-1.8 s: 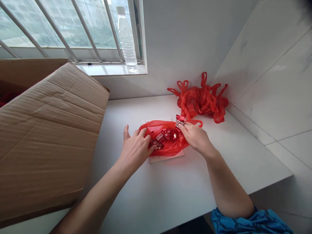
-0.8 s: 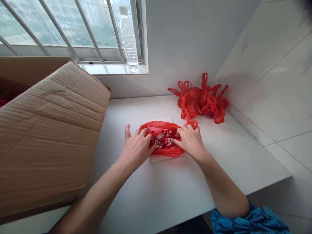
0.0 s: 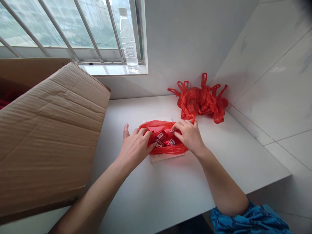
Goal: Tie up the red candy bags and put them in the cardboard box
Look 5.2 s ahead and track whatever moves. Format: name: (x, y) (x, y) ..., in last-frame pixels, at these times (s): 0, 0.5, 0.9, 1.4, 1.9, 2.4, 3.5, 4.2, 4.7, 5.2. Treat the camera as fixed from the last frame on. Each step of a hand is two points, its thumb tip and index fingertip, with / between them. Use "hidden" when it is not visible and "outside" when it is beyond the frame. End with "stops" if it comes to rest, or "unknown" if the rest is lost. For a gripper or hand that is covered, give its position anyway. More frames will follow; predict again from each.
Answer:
red candy packet with white dots: (170, 133) (166, 131) (165, 130) (164, 133) (165, 134) (165, 136) (167, 137) hidden hidden hidden
left hand: (154, 142)/(152, 139) (165, 137)/(160, 142) (163, 136)/(157, 142) (166, 139)/(166, 127) (160, 131)/(160, 131) (162, 130)/(159, 137) (147, 136)/(149, 139) (146, 122)/(148, 123) (155, 125)/(155, 126) (161, 130)/(159, 133)
right hand: (174, 129)/(175, 132) (171, 126)/(173, 132) (170, 128)/(169, 131) (164, 137)/(166, 138) (165, 138)/(165, 138) (170, 130)/(168, 137) (172, 131)/(173, 136) (166, 130)/(163, 126) (166, 131)/(163, 133) (167, 129)/(166, 137)

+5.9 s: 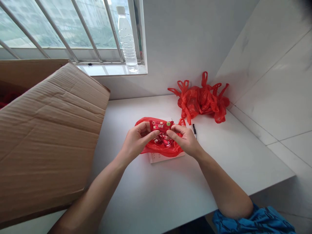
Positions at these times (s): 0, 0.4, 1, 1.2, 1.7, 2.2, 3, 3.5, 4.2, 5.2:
red candy packet with green spots and white characters: (161, 126) (160, 126) (162, 131) (161, 129) (161, 135) (162, 133) (161, 137) (159, 135) hidden hidden
left hand: (160, 131)/(156, 134) (158, 132)/(157, 124) (158, 130)/(156, 119) (153, 125)/(154, 119) (157, 129)/(155, 135) (156, 127)/(155, 133) (157, 129)/(153, 134) (151, 133)/(151, 130) (154, 138)/(153, 133) (164, 135)/(159, 143)
right hand: (167, 131)/(170, 138) (170, 129)/(174, 137) (161, 136)/(162, 127) (165, 133)/(162, 135) (166, 131)/(167, 141) (170, 128)/(162, 133) (169, 131)/(165, 135) (175, 135)/(173, 138) (170, 139)/(173, 139) (165, 144)/(163, 137)

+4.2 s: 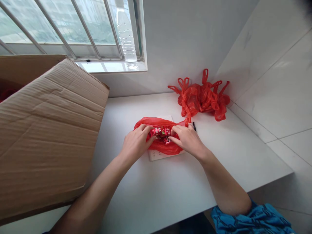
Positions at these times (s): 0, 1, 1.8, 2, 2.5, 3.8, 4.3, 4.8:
red plastic candy bag: (161, 136) (157, 134) (157, 134) (157, 134) (157, 134) (163, 135) (163, 133) (163, 121)
left hand: (154, 136)/(153, 131) (164, 132)/(159, 141) (165, 133)/(160, 137) (165, 133)/(161, 137) (166, 136)/(166, 143) (143, 133)/(136, 123) (129, 127)/(128, 110) (116, 92)/(119, 78)
right hand: (170, 137)/(173, 137) (165, 142)/(163, 135) (166, 136)/(166, 137) (166, 136)/(165, 138) (167, 133)/(164, 134) (197, 116)/(197, 114) (185, 113)/(192, 113) (192, 95)/(196, 97)

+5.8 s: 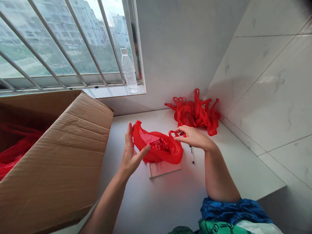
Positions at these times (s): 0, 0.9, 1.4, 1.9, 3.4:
red plastic candy bag: (158, 146) (165, 156) (164, 162) (163, 166) (164, 165)
left hand: (150, 145)/(135, 124) (163, 130)/(162, 144) (160, 133)/(160, 133) (163, 138)/(170, 143) (163, 159)/(162, 147)
right hand: (175, 137)/(175, 135) (164, 136)/(159, 120) (164, 140)/(162, 136) (172, 148)/(178, 150) (162, 165)/(161, 147)

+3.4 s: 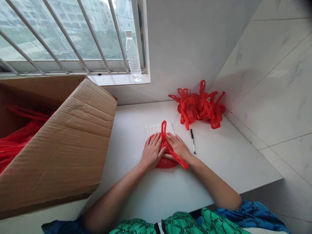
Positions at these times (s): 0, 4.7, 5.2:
right hand: (163, 152)/(163, 136) (151, 168)/(154, 174) (176, 117)/(176, 116)

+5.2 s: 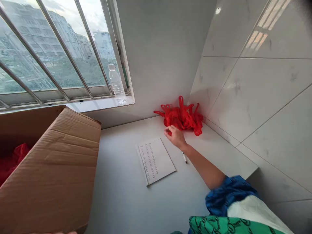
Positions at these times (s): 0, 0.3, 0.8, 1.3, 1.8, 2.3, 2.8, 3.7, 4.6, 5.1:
red plastic candy bag: (172, 118) (174, 119) (165, 129) (155, 157) (155, 156) (153, 159) (152, 159) (151, 155) (153, 156) (154, 158)
right hand: (165, 132)/(165, 132) (171, 126)/(172, 123) (169, 125)/(164, 123) (161, 149)/(161, 151) (156, 160)/(158, 155) (164, 156)/(162, 153) (156, 159)/(155, 147) (153, 164)/(153, 155) (157, 155)/(158, 154) (157, 155)/(163, 162)

